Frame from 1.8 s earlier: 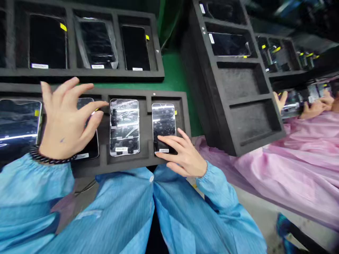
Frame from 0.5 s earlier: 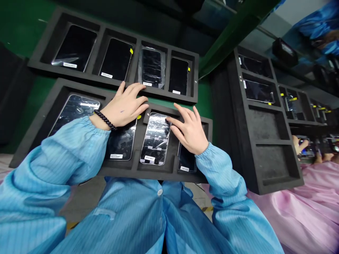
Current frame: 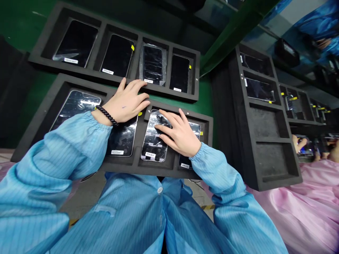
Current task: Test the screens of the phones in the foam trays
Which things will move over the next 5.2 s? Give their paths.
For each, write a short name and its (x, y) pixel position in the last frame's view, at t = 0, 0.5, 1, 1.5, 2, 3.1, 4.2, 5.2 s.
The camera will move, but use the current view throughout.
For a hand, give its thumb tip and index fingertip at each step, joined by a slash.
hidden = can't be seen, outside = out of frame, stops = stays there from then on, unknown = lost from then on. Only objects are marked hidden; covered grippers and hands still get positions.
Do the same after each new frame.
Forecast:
left hand: (149, 102)/(153, 101) (150, 101)/(150, 101) (150, 102)/(149, 100) (149, 103)/(151, 102) (150, 103)/(151, 102) (150, 104)/(146, 99) stops
right hand: (160, 136)/(156, 128) (165, 145)/(159, 136) (161, 156)/(154, 144) (158, 169)/(153, 161) (181, 166)/(171, 156) (202, 137)/(199, 130) (202, 176)/(194, 171) (184, 165)/(177, 160)

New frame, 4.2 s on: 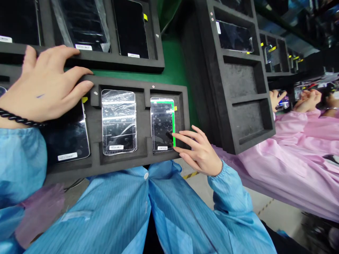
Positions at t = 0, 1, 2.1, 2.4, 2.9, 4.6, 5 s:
left hand: (90, 83)/(96, 75) (90, 82)/(95, 75) (90, 83)/(95, 76) (89, 84)/(92, 74) (86, 87)/(90, 70) (94, 77)/(96, 72) (93, 79)/(95, 75)
right hand: (180, 153)/(173, 150) (159, 147)/(153, 143) (168, 139)/(158, 138) (191, 144)/(178, 144) (187, 147)/(182, 151) unknown

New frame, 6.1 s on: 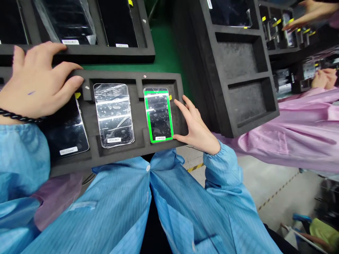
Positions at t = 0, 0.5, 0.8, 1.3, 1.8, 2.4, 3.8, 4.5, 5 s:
left hand: (78, 77)/(87, 67) (78, 73)/(86, 70) (79, 73)/(84, 71) (79, 74)/(89, 71) (74, 72)/(88, 68) (75, 73)/(85, 69) (78, 76)/(91, 68) (80, 76)/(88, 71) (101, 82)/(106, 80)
right hand: (174, 135)/(174, 100) (187, 114)/(176, 108) (146, 108)/(141, 100) (104, 93)/(100, 87) (100, 98)/(95, 89) (103, 86)/(103, 85) (124, 91)/(126, 89) (130, 104)/(127, 99) (136, 101)/(130, 91)

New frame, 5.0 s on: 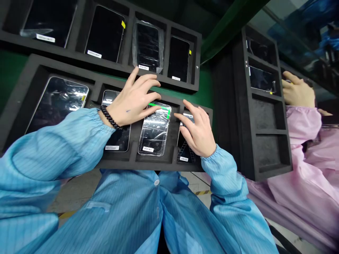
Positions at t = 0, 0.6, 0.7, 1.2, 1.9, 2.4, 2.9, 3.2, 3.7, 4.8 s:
left hand: (160, 105)/(160, 102) (158, 102)/(159, 105) (158, 104)/(160, 108) (154, 107)/(165, 112) (153, 105)/(166, 113) (154, 106)/(168, 115) (154, 103)/(151, 101) (154, 100)/(152, 107) (144, 80)/(148, 82) (143, 85)/(151, 88)
right hand: (180, 125)/(174, 115) (173, 126)/(168, 119) (171, 126)/(167, 118) (171, 136)/(166, 127) (168, 166)/(165, 161) (168, 166)/(163, 159) (167, 117)/(162, 109) (169, 119)/(163, 113) (151, 113)/(149, 108) (147, 138)/(144, 130)

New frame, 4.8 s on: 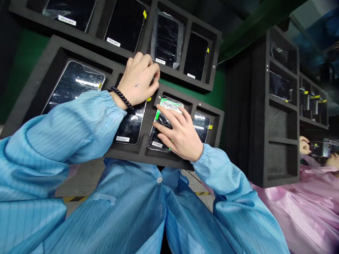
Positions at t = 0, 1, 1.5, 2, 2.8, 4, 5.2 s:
left hand: (160, 79)/(166, 84) (156, 79)/(157, 82) (157, 77)/(157, 81) (157, 77)/(157, 79) (157, 79)/(155, 84) (159, 78)/(156, 85) (159, 78)/(158, 86)
right hand: (159, 133)/(155, 125) (153, 159)/(150, 149) (157, 159)/(152, 148) (177, 158)/(172, 154) (182, 132)/(177, 125) (174, 129)/(171, 119) (154, 161)/(149, 152)

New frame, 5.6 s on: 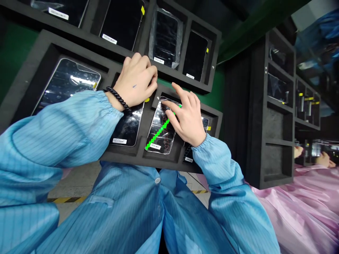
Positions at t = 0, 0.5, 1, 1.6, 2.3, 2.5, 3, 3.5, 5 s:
left hand: (159, 80)/(161, 87) (159, 80)/(161, 87) (158, 79)/(161, 84) (157, 78)/(157, 84) (155, 77)/(153, 79) (156, 76)/(153, 79) (157, 76)/(152, 79) (155, 77)/(152, 80) (163, 94)/(165, 86)
right hand: (166, 109)/(163, 103) (163, 112)/(161, 103) (165, 120)/(162, 110) (166, 130)/(163, 118) (168, 144)/(165, 132) (169, 149)/(166, 136) (171, 163)/(168, 150) (187, 163)/(178, 157) (170, 109)/(166, 103)

